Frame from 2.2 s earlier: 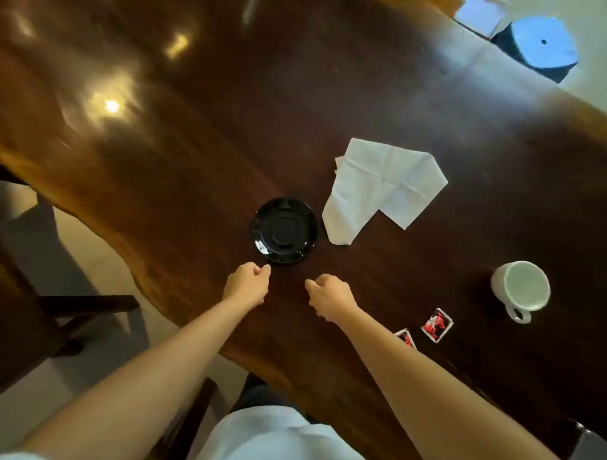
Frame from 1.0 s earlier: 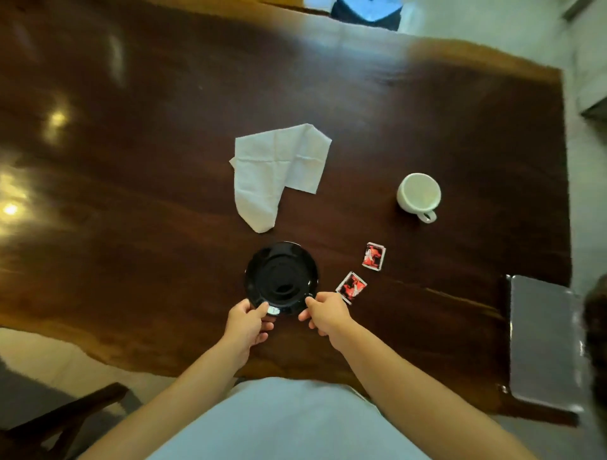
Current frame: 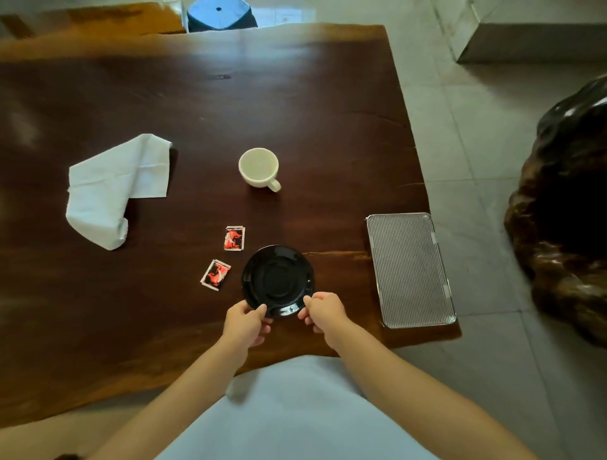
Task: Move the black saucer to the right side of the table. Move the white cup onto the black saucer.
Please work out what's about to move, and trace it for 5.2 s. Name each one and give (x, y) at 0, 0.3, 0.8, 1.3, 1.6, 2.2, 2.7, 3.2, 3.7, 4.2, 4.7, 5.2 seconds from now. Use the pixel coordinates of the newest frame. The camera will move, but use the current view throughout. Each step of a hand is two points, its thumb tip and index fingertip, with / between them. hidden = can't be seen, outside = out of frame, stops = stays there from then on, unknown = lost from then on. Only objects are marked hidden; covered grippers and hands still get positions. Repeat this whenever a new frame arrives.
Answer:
black saucer: (278, 281) (279, 271) (319, 274) (335, 264) stops
white napkin: (114, 185) (114, 185) (114, 185) (114, 185) (114, 185) (114, 185) (114, 185) (114, 185) (114, 185) (114, 185) (114, 175) (162, 224)
left hand: (263, 306)/(265, 305) (265, 296)/(266, 296) (304, 294)/(303, 295) (326, 284)/(323, 289) (326, 287)/(326, 293) (314, 290)/(313, 294) (262, 326)/(261, 327) (203, 341)/(200, 341) (129, 268)/(128, 266) (90, 230)/(70, 236) (114, 207)/(115, 207) (148, 244)/(153, 253)
right hand: (308, 298)/(306, 301) (310, 287)/(311, 287) (346, 290)/(341, 299) (358, 284)/(355, 288) (360, 287)/(356, 289) (359, 286)/(358, 292) (311, 297)/(311, 301) (260, 293)/(260, 293) (183, 248)/(183, 250) (123, 227)/(138, 221) (112, 213)/(117, 217) (162, 262)/(156, 266)

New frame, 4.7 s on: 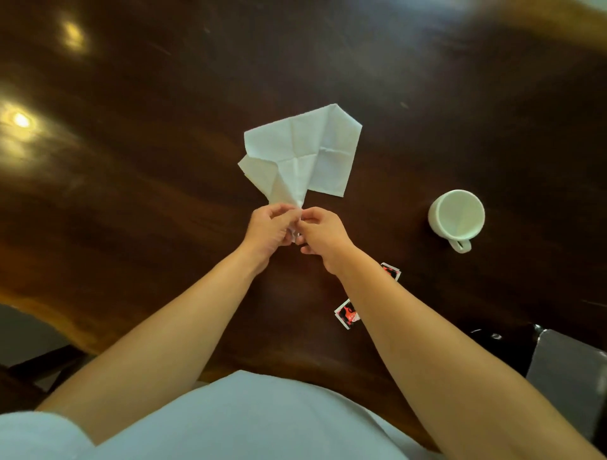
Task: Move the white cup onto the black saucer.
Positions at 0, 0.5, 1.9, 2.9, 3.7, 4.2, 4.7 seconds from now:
white cup: (457, 217) (457, 217) (457, 217) (457, 217) (457, 217) (457, 217) (482, 266)
white napkin: (300, 159) (340, 253) (421, 330) (342, 286) (275, 254) stops
left hand: (299, 213)/(302, 215) (338, 293)/(327, 292) (517, 429)/(514, 393) (259, 391)/(273, 410) (256, 347)/(244, 337) (443, 260)/(432, 226) (468, 295)/(475, 248)
right hand: (294, 218)/(293, 220) (347, 323)/(337, 322) (532, 369)/(528, 374) (580, 343)/(576, 352) (384, 343)/(374, 346) (504, 269)/(511, 244) (477, 298)/(495, 255)

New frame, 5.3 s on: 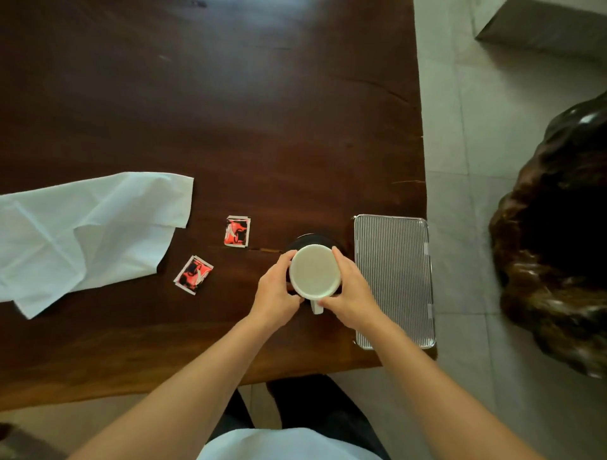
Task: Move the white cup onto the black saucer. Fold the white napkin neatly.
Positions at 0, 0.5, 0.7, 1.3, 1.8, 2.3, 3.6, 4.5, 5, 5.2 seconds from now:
white cup: (315, 273) (293, 269) stops
white napkin: (83, 237) (83, 237) (83, 237) outside outside (50, 246) outside outside outside outside
left hand: (309, 295)/(301, 253) (123, 299)/(109, 263) (67, 293)/(21, 265) outside outside outside outside outside outside outside
right hand: (312, 297)/(334, 247) (228, 275)/(230, 251) (162, 250)/(165, 218) (87, 95)/(100, 110) (122, 132)/(109, 135) (131, 165)/(138, 161) (131, 218)/(135, 224) (52, 97)/(66, 122) outside outside

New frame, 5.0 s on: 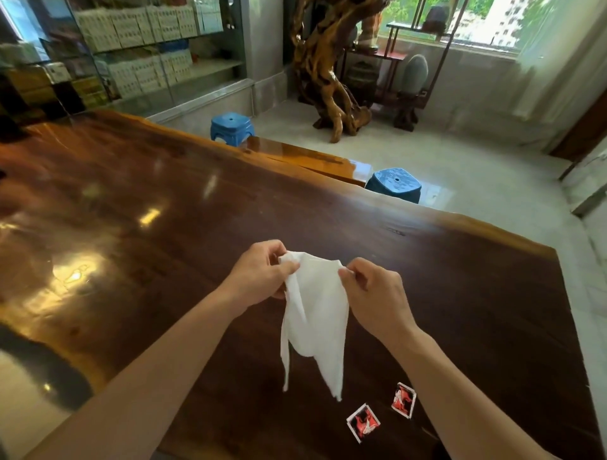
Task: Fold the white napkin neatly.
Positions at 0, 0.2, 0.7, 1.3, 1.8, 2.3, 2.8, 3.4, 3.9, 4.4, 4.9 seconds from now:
white napkin: (316, 313) (309, 321) (280, 350) (321, 352) (355, 305) (332, 291) (330, 335) (324, 317) (287, 353) (281, 312) (294, 256)
left hand: (296, 261)/(289, 269) (310, 257)/(300, 260) (301, 282)/(297, 280) (327, 319)/(330, 314) (256, 291)/(257, 293) (240, 230)/(241, 257) (337, 263)/(337, 265) (326, 280)/(335, 278) (299, 296)/(309, 289) (246, 271)/(258, 274) (253, 229)/(258, 227)
right hand: (344, 268)/(349, 286) (312, 294)/(320, 286) (319, 276)/(308, 280) (317, 294)/(308, 283) (427, 273)/(438, 274) (439, 264)/(431, 273) (337, 264)/(337, 269) (325, 306)/(316, 290) (316, 309)/(306, 288) (327, 305)/(324, 308) (359, 249)/(351, 252)

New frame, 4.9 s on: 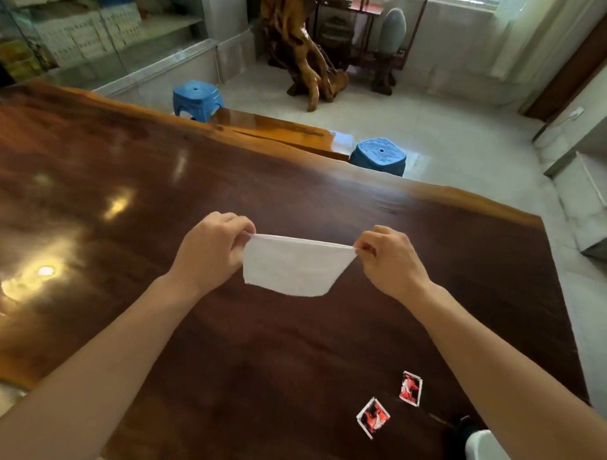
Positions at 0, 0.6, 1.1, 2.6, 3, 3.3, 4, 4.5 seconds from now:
white napkin: (294, 265) (285, 349) (288, 331) (299, 331) (305, 352) (294, 364) (299, 393) (331, 408)
left hand: (243, 237)/(249, 235) (244, 372)/(248, 374) (262, 315)/(261, 324) (298, 353)/(280, 320) (286, 412)/(291, 374) (274, 395)/(285, 378) (300, 372)/(293, 371) (339, 379)/(338, 394)
right hand: (367, 250)/(358, 254) (330, 378)/(322, 380) (325, 315)/(324, 320) (324, 333)/(346, 314) (329, 324)/(326, 318) (312, 367)/(302, 357) (318, 416)/(319, 393) (348, 377)/(342, 381)

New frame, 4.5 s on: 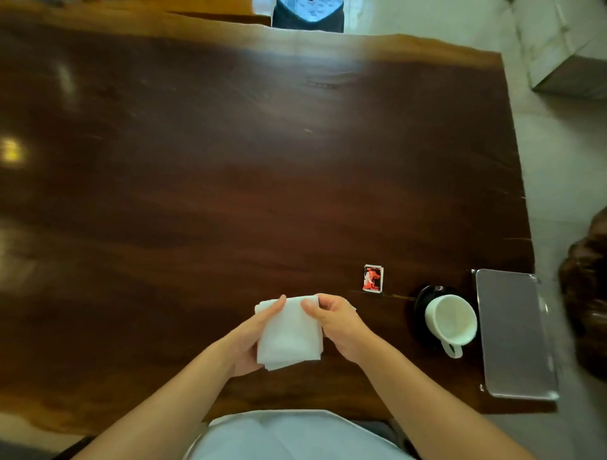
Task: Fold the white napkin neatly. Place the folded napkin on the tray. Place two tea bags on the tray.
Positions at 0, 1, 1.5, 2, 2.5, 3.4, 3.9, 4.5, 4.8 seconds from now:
white napkin: (289, 332) (502, 339) (505, 318) (512, 321) (504, 296) stops
left hand: (292, 303)/(297, 313) (500, 307)/(498, 313) (496, 291)/(511, 310) (522, 302)/(510, 304) (510, 308)/(504, 296) (370, 273)/(362, 255) (382, 301)/(359, 282) (364, 310)/(350, 280) (350, 326)/(339, 306)
right hand: (302, 298)/(297, 302) (533, 312)/(528, 321) (548, 298)/(525, 304) (539, 307)/(529, 317) (527, 311)/(523, 299) (543, 332)/(537, 327) (474, 330)/(467, 331) (381, 296)/(371, 263) (388, 303)/(372, 281)

